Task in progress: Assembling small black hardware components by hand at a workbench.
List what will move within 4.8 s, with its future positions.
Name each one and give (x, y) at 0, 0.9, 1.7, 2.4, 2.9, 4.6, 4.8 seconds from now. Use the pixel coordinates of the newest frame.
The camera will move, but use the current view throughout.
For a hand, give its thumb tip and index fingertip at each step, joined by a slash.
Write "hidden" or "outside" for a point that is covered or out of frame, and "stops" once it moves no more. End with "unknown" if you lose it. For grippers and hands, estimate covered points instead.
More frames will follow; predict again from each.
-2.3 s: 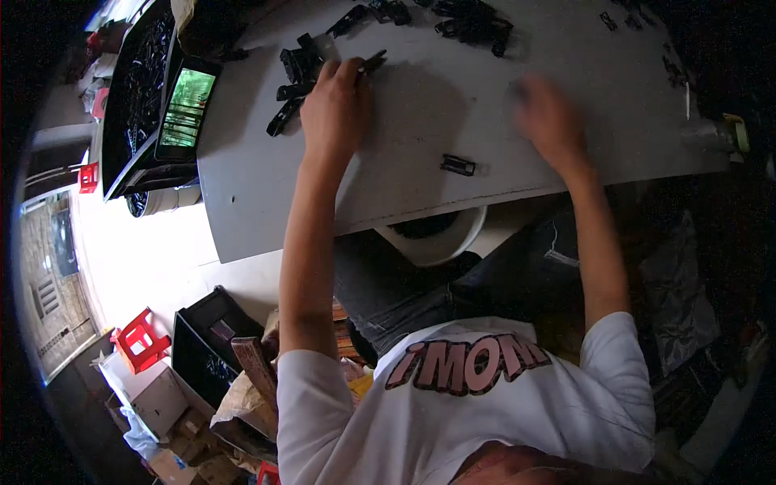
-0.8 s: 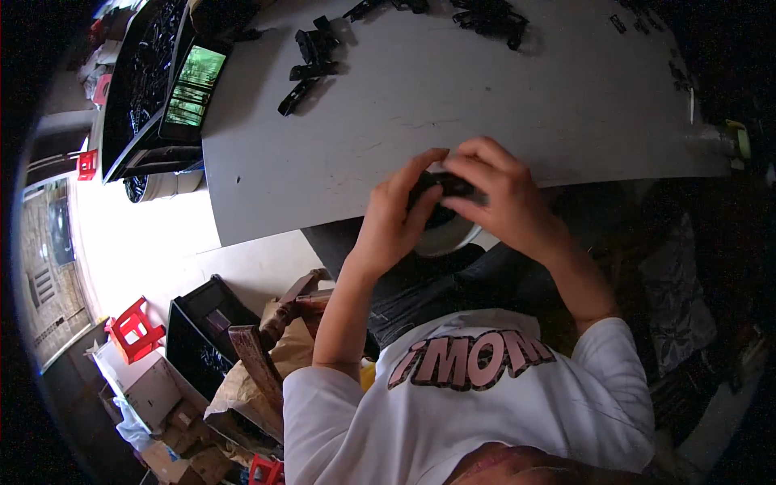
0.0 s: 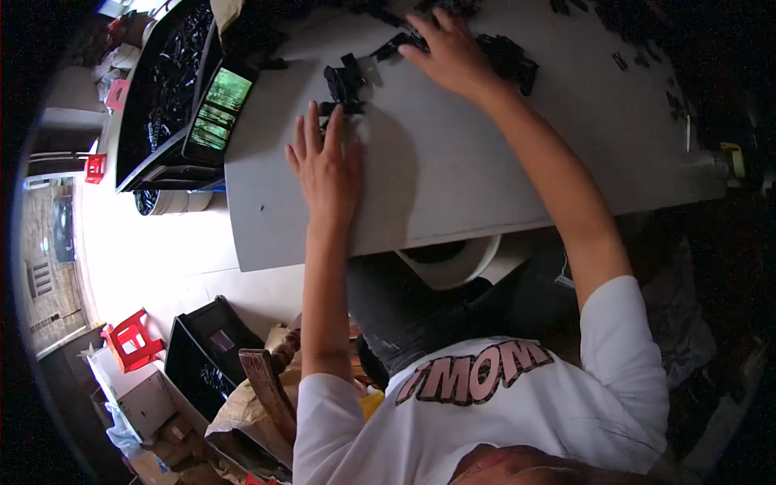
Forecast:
black plastic lever: (323, 124) hidden (371, 161) (370, 160) (429, 190) (458, 158) hidden
black plastic lever: (342, 109) (397, 136) (389, 136) stops
black slotted clip: hidden hidden (512, 143) (512, 143) (491, 165) hidden hidden
black oval frame: hidden hidden (534, 79) (546, 131) (497, 169) hidden hidden
black slotted clip: hidden hidden hidden hidden hidden (490, 151) (481, 166)
left hand: (357, 142)/(344, 109) (393, 166)/(393, 134) (451, 171)/(461, 144) (363, 180)/(358, 156) (413, 183)/(412, 177) (477, 157)/(476, 140) (468, 168)/(471, 155)
right hand: (408, 50)/(415, 19) (453, 87)/(452, 73) (538, 86)/(536, 72) (541, 136)/(545, 120) (495, 175)/(494, 153) (498, 153)/(489, 140) (515, 95)/(512, 77)

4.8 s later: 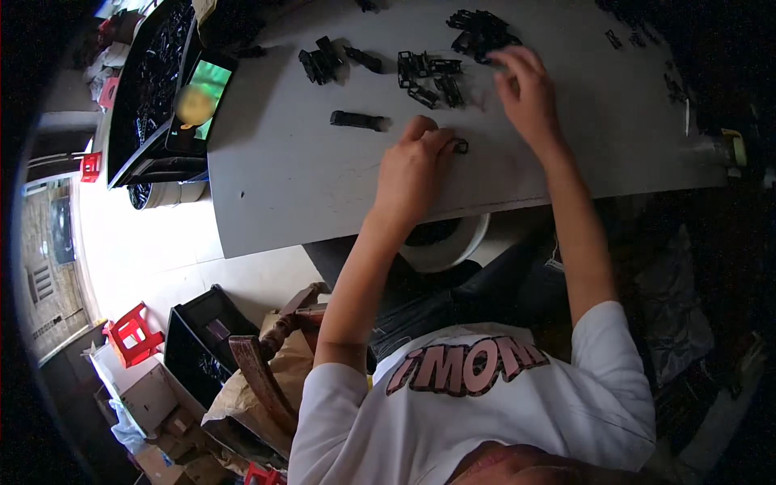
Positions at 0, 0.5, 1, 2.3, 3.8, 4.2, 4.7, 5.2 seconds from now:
black plastic lever: (358, 120) (364, 121) (375, 161) (401, 186) hidden hidden hidden hidden
black slotted clip: (458, 147) (451, 149) (451, 149) (429, 177) hidden hidden hidden hidden
black oval frame: hidden (515, 70) (518, 99) (435, 176) hidden hidden hidden hidden
black oval frame: hidden (492, 84) (492, 84) (492, 84) (492, 84) (492, 84) (518, 100) (494, 138)
black slotted clip: hidden hidden hidden hidden (464, 132) (482, 138) stops
black slotted clip: hidden hidden hidden hidden (430, 164) (443, 164) (458, 164) (462, 172)
left hand: (445, 149)/(448, 136) (348, 139)/(342, 117) (369, 179)/(358, 160) (411, 193)/(408, 168) (451, 120)/(449, 104) (437, 159)/(444, 139) (441, 188)/(448, 152) (439, 181)/(453, 157)
right hand: (494, 73)/(490, 54) (511, 64)/(518, 61) (530, 89)/(501, 77) (451, 187)/(436, 165) (471, 141)/(467, 120) (491, 117)/(495, 107) (521, 100)/(524, 89) (499, 146)/(494, 122)

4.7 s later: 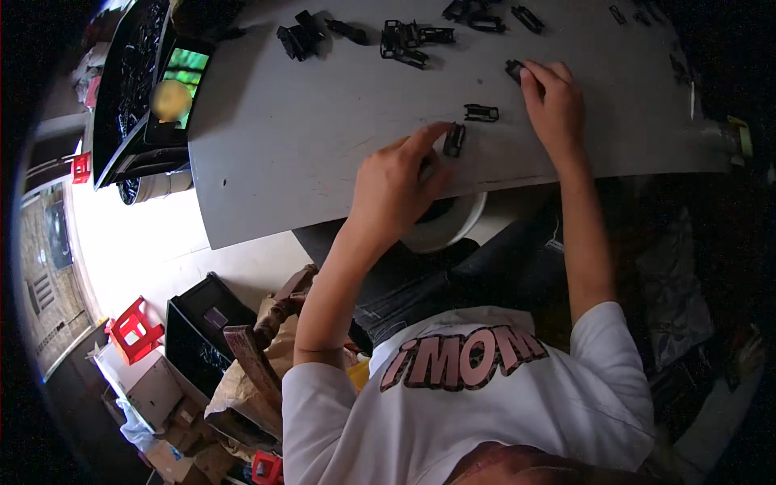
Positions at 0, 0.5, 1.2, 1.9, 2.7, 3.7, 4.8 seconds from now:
black oval frame: (518, 72) (493, 111) (497, 116) (503, 119) (423, 149) (452, 217) hidden
black slotted clip: (481, 113) (479, 112) (487, 108) (497, 113) (418, 149) (450, 217) hidden
black plastic lever: (347, 32) (347, 32) (357, 33) (359, 91) (379, 159) (424, 223) hidden
black plastic lever: (309, 25) (309, 25) (319, 43) (331, 63) (332, 65) (332, 65) (368, 117)
black plastic lever: (299, 40) (299, 40) (308, 60) (317, 84) (312, 95) stops
black plastic lever: (287, 42) (287, 42) (295, 62) (302, 83) (301, 90) stops
left hand: (435, 165)/(442, 126) (432, 158)/(447, 132) (351, 23)/(336, 5) (357, 115)/(343, 98) (394, 152)/(396, 135) (436, 223)/(437, 206) (361, 118)/(353, 92)
right hand: (521, 72)/(525, 61) (498, 120)/(492, 94) (493, 118)/(490, 93) (505, 124)/(509, 104) (443, 163)/(429, 134) (481, 148)/(482, 123) (529, 112)/(512, 92)

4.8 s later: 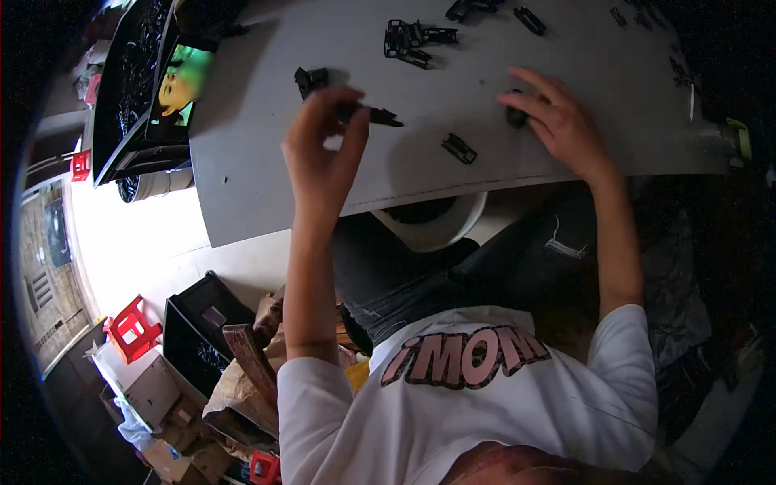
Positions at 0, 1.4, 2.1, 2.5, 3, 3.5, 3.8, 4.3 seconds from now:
black slotted clip: (458, 148) (430, 172) hidden hidden hidden hidden hidden hidden
black plastic lever: (370, 115) (400, 170) (343, 178) hidden hidden hidden hidden hidden
black plastic lever: (303, 82) (303, 82) (303, 82) (300, 84) (280, 101) stops
black oval frame: (517, 112) (439, 172) hidden hidden hidden hidden hidden hidden
black oval frame: (530, 21) (530, 21) (530, 21) (530, 21) (508, 68) (502, 79) (498, 86) (498, 86)
black slotted clip: (415, 57) (415, 57) (440, 70) (446, 112) (446, 112) (446, 112) (446, 112) (509, 140)
black slotted clip: hidden hidden (413, 33) (413, 33) (413, 33) (415, 33) (497, 36) (538, 125)
left hand: (363, 117)/(355, 91) (417, 180)/(408, 150) (354, 163)/(357, 153) (305, 79)/(286, 67) (401, 105)/(377, 90) (382, 70)/(384, 60) (392, 82)/(396, 72) (501, 167)/(514, 148)
right hand: (529, 112)/(512, 92) (440, 185)/(440, 166) (432, 74)/(442, 55) (487, 49)/(506, 34) (514, 64)/(512, 57) (419, 48)/(425, 33) (486, 35)/(485, 24) (548, 112)/(541, 113)

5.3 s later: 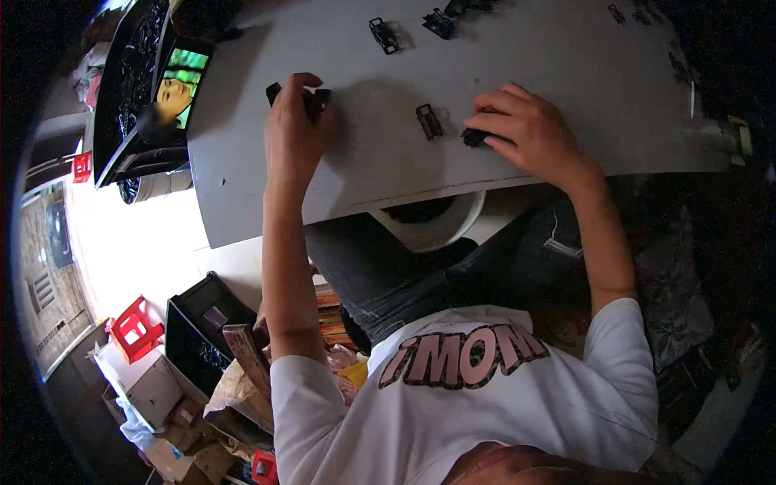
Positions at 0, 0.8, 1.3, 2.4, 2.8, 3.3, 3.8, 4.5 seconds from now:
black plastic lever: (315, 103) (385, 157) (392, 163) hidden hidden hidden hidden hidden
black plastic lever: (275, 95) (275, 95) (275, 95) (275, 96) (333, 135) (348, 171) (348, 181) (361, 182)
black oval frame: (477, 136) (429, 160) (443, 162) hidden hidden hidden hidden hidden
black slotted clip: (428, 121) (428, 121) (428, 121) (428, 121) (428, 121) (428, 121) (401, 134) (396, 172)
black slotted clip: (472, 138) (422, 158) (434, 162) hidden hidden hidden hidden hidden
black oval frame: hidden hidden hidden (499, 100) (470, 130) (459, 131) (411, 138) (411, 170)
left hand: (329, 101)/(317, 88) (401, 135)/(398, 132) (423, 168)/(416, 132) (283, 92)/(270, 73) (330, 134)/(328, 113) (348, 175)/(340, 147) (356, 189)/(349, 163) (376, 187)/(378, 159)
right hand: (492, 136)/(474, 120) (436, 173)/(433, 143) (452, 172)/(453, 150) (496, 104)/(502, 81) (469, 136)/(478, 113) (458, 144)/(458, 120) (412, 146)/(419, 129) (415, 179)/(403, 157)

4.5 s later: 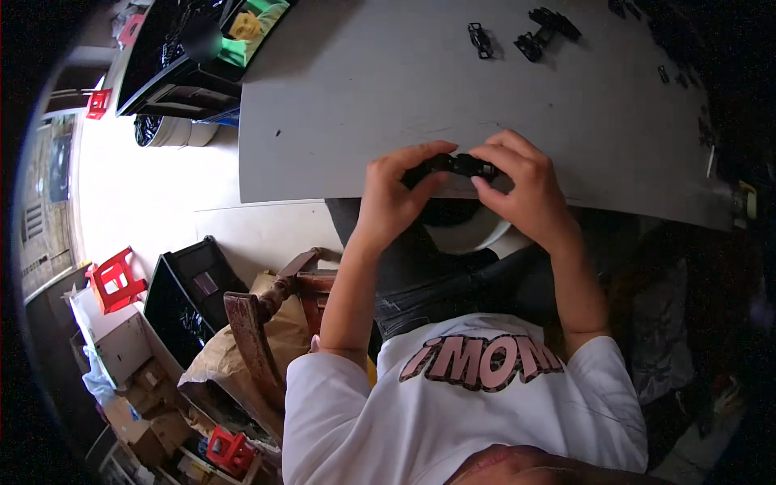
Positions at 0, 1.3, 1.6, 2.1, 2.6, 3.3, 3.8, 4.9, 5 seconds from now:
black plastic lever: (434, 166) (456, 245) (460, 248) (464, 252) hidden hidden hidden hidden hidden
black slotted clip: (468, 165) (486, 249) (485, 250) (488, 260) hidden hidden hidden hidden hidden
black oval frame: (478, 167) (490, 250) (490, 252) (496, 263) hidden hidden hidden hidden hidden
black slotted clip: (529, 47) (529, 47) (529, 47) (529, 47) (529, 47) (528, 73) (532, 103) stops
left hand: (438, 176)/(447, 150) (465, 246)/(473, 236) (464, 249)/(480, 233) (473, 249)/(485, 226) (481, 269)/(487, 256) (515, 145)/(520, 122) (516, 117)/(521, 97) (495, 120)/(512, 98) (492, 114)/(503, 84)
right hand: (480, 177)/(476, 153) (475, 265)/(484, 242) (478, 272)/(481, 247) (482, 278)/(483, 254) (484, 282)/(485, 266) (533, 80)/(536, 57) (541, 110)/(539, 104) (546, 115)/(545, 100) (545, 107)/(551, 92)

